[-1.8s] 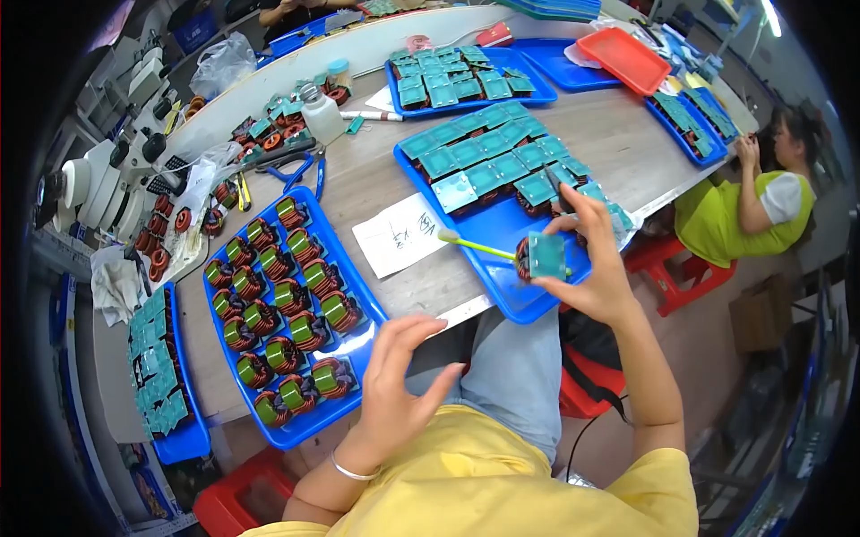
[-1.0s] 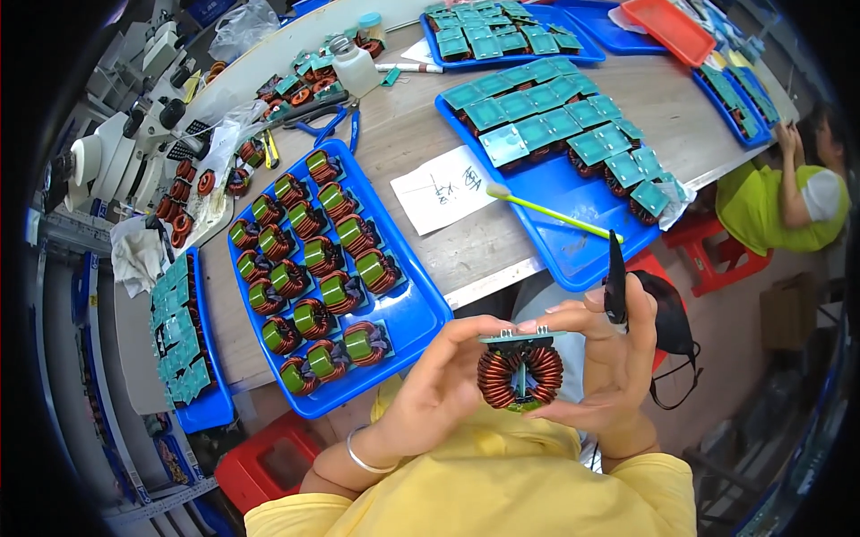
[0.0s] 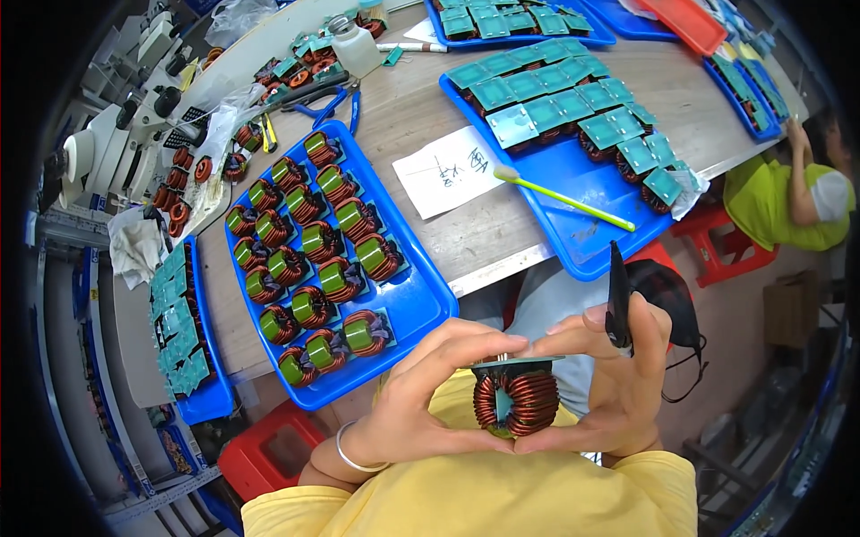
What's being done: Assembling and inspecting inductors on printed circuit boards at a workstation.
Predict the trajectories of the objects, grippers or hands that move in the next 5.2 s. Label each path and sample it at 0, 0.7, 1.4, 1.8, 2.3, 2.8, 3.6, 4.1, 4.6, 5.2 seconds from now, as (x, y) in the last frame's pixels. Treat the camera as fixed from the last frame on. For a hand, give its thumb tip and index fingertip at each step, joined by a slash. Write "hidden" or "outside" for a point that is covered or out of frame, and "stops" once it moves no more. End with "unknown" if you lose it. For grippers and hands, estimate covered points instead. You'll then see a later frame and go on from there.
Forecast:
copper coil inductor on green board: (515, 396) (501, 390) (479, 386) (478, 390) (479, 388) (479, 390) (478, 386) (495, 386) (493, 382) (501, 383)
black pointed hand tool: (618, 298) (568, 271) (523, 390) (509, 388) (508, 385) (510, 383) (536, 391) (567, 295) (584, 285) (561, 305)
left hand: (513, 456)/(510, 341) (514, 455)/(494, 338) (521, 415)/(474, 332) (521, 418)/(469, 336) (521, 414)/(469, 337) (511, 417)/(469, 340) (517, 419)/(479, 332) (499, 446)/(492, 338) (509, 427)/(492, 325) (501, 429)/(488, 338)
right hand: (509, 438)/(612, 299) (504, 438)/(572, 267) (526, 414)/(536, 395) (520, 408)/(522, 388) (521, 407)/(523, 386) (524, 405)/(530, 388) (528, 426)/(549, 386) (507, 425)/(568, 288) (505, 418)/(577, 280) (503, 424)/(559, 299)

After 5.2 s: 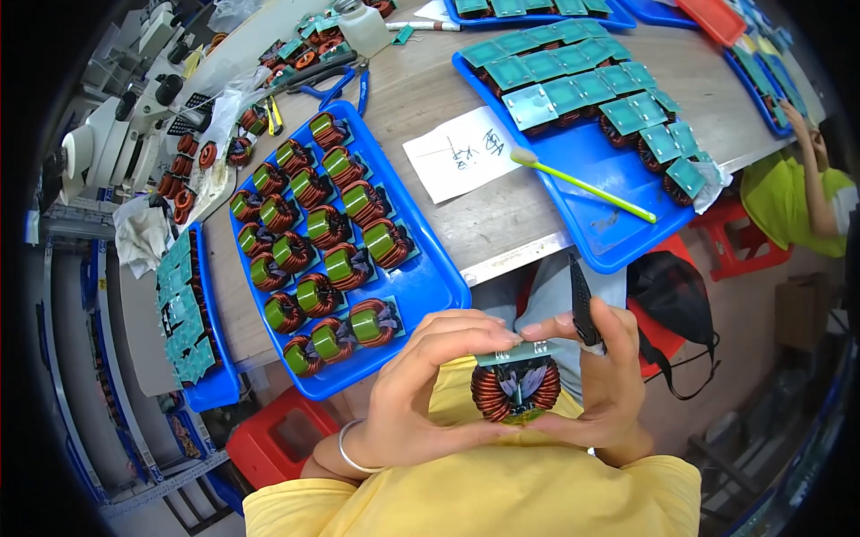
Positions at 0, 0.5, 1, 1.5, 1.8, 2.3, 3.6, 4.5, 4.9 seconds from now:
copper coil inductor on green board: (515, 384) (518, 385) (528, 391) (535, 387) (535, 397) (540, 390) (507, 382) (480, 371) (414, 301)
black pointed hand tool: (582, 302) (597, 303) (637, 303) (648, 322) (643, 293) (647, 283) (594, 292) (520, 253) (513, 185)
left hand: (512, 430)/(503, 336) (510, 435)/(497, 349) (515, 441)/(497, 331) (516, 436)/(503, 340) (519, 461)/(494, 346) (524, 451)/(499, 345) (503, 432)/(474, 314) (470, 388)/(486, 364) (430, 330)/(399, 282)
right hand: (514, 424)/(581, 297) (521, 417)/(595, 299) (530, 431)/(634, 294) (526, 426)/(645, 317) (531, 442)/(645, 291) (540, 438)/(645, 276) (511, 416)/(586, 288) (482, 394)/(534, 244) (509, 276)/(520, 181)

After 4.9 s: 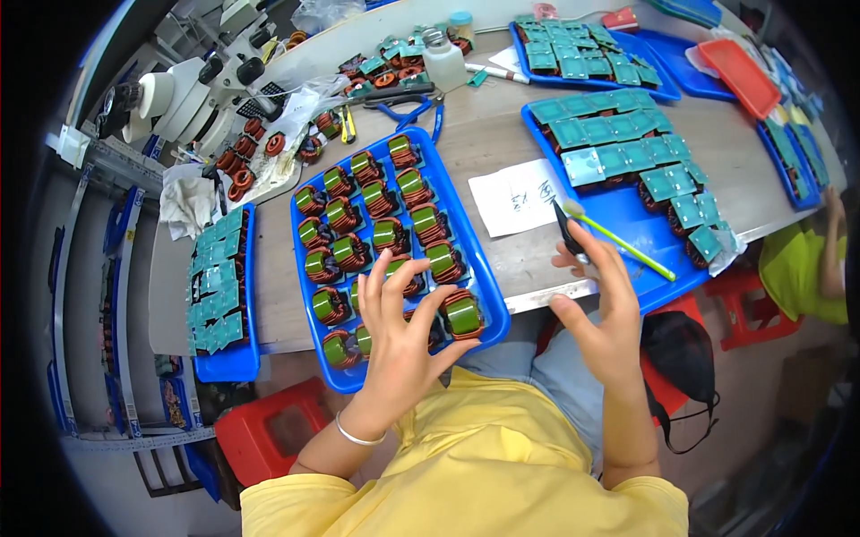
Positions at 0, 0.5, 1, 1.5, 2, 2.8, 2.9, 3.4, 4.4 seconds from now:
copper coil inductor on green board: (462, 315) (361, 349) stops
black pointed hand tool: (567, 230) (534, 221) (538, 228) stops
blue tray of green-taped inductors: (392, 255) (392, 255) (399, 249) (401, 254) (399, 250) (374, 273) (356, 287) (313, 285) (320, 274)
blue tray of green circuit boards: (622, 192) (622, 192) (622, 192) (622, 192) (622, 192) (622, 192) (622, 192) (622, 192) (651, 181)
left hand: (468, 344)/(453, 296) (462, 345)/(441, 293) (318, 301)/(315, 291) (314, 270)/(315, 266) (335, 267)/(331, 263) (308, 298)/(301, 293) (292, 318)/(283, 310) (254, 365)/(248, 357) (608, 299)/(576, 237)
right hand: (550, 305)/(572, 227) (532, 266)/(538, 227) (496, 279)/(494, 256) (467, 265)/(478, 236) (490, 258)/(497, 228) (455, 286)/(457, 263) (439, 291)/(439, 270) (386, 299)/(390, 271) (765, 192)/(764, 192)

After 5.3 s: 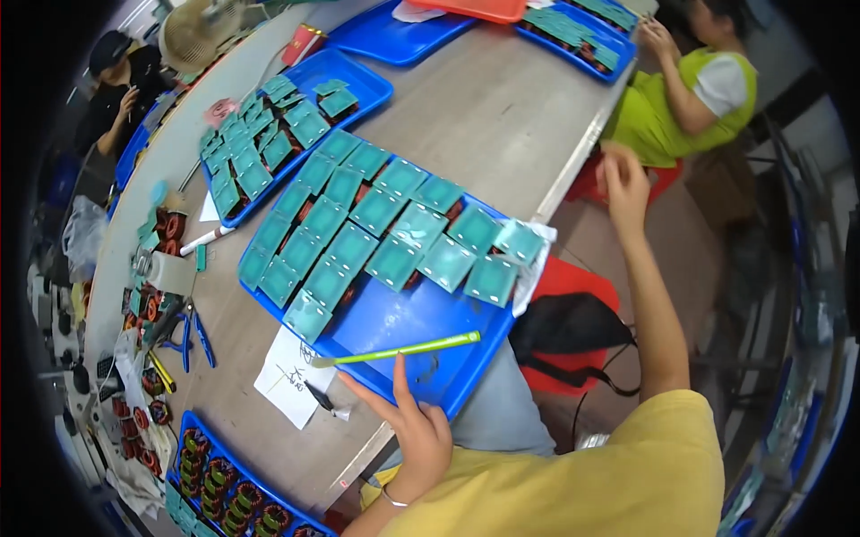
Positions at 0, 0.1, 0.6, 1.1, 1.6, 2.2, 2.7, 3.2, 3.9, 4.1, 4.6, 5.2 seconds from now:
black pointed hand tool: (321, 396) (321, 396) (321, 396) (321, 396) (321, 396) (321, 396) (335, 397) (370, 358) stops
blue tray of green circuit boards: (383, 275) (379, 283) (369, 288) (371, 283) (399, 266) (476, 192) (473, 207) stops
red plastic tray: (470, 7) (470, 7) (470, 7) (470, 7) (470, 7) (470, 7) (470, 7) outside (390, 156) (336, 303) (236, 447) (231, 421)
black bag with strap: (570, 325) (570, 325) (619, 310) (613, 364) stops
white handwritten paper note: (294, 375) (294, 375) (294, 375) (294, 375) (294, 375) (294, 375) (317, 364) (339, 329) (336, 366) stops
left hand: (419, 407)/(401, 355) (416, 406)/(399, 357) (436, 376)/(419, 346) (431, 379)/(431, 348) (450, 383)/(449, 355) (502, 318)/(485, 280) (434, 355)/(370, 334) (440, 390)/(401, 357) (358, 519)/(337, 505) outside/(334, 508) (349, 501)/(326, 473) (337, 489)/(311, 469)
right hand: (606, 159)/(601, 149) (595, 250)/(593, 242) (588, 310)/(612, 279) (595, 273)/(601, 253) (520, 288)/(518, 290) (584, 235)/(583, 239) (555, 171)/(552, 184) (497, 36)/(496, 16) unknown

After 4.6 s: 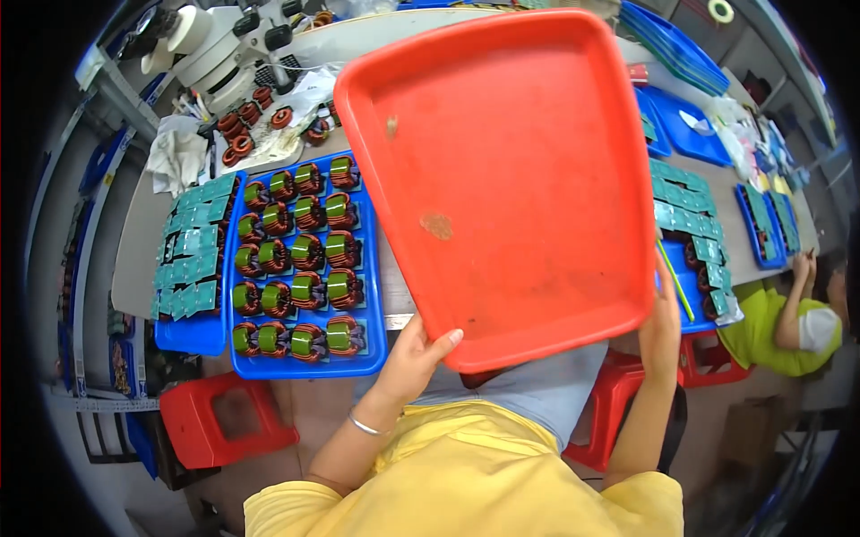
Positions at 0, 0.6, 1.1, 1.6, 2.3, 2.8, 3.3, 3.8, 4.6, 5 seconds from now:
red plastic tray: (504, 188) (553, 171) (502, 271) (494, 268) (491, 260) stops
copper coil inductor on green board: (671, 219) (671, 219) (671, 219) (671, 219) (670, 219) (567, 353) (544, 373) (532, 384) (546, 390) (538, 378)
left hand: (459, 335)/(455, 300) (468, 315)/(462, 281) (408, 352)/(397, 303) (462, 402)/(477, 365) (468, 383)/(482, 355) (546, 398)/(537, 313) (511, 384)/(539, 356) (514, 434)/(515, 344) (517, 446)/(522, 354) (529, 437)/(519, 342)
right hand: (653, 297)/(663, 256) (663, 315)/(671, 301) (588, 323)/(598, 294) (574, 298)/(579, 297) (669, 238)/(674, 206) (561, 395)/(574, 317) (525, 422)/(555, 348) (519, 420)/(548, 357) (524, 423)/(565, 365) (564, 365)/(584, 324)

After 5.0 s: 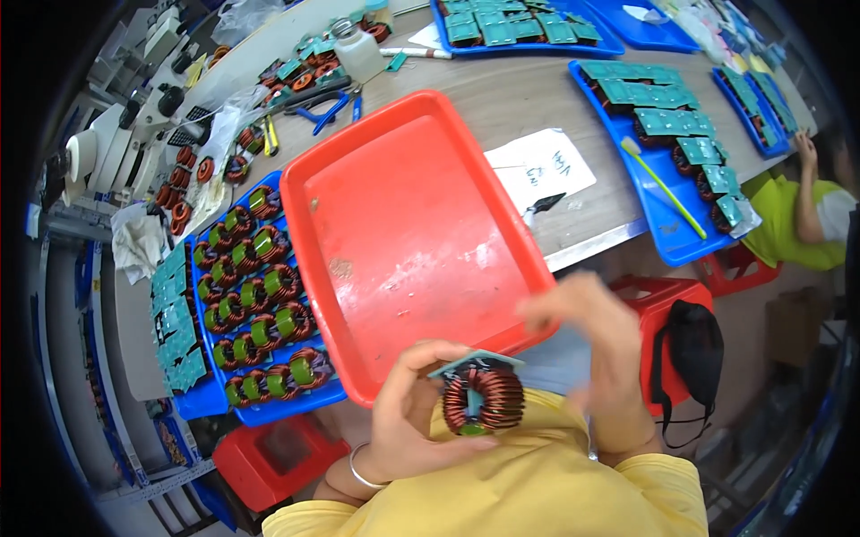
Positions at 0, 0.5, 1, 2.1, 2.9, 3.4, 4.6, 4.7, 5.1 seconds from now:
black pointed hand tool: (546, 204) (557, 197) (537, 372) (503, 377) (510, 372) (575, 299) (526, 305) (532, 308) (572, 314)
copper coil inductor on green board: (481, 392) (476, 363) (478, 379) hidden (475, 387) (471, 384) (477, 391) (476, 393) (486, 400)
left hand: (499, 450)/(460, 346) (499, 410)/(450, 321) (508, 418)/(457, 336) unknown
right hand: (527, 358)/(541, 301) (544, 218)/(550, 217) (551, 391)/(561, 365) (538, 405)/(529, 384) (542, 401)/(531, 376) (543, 379)/(571, 300) (491, 433)/(524, 302) (490, 432)/(528, 304) (496, 440)/(568, 310)

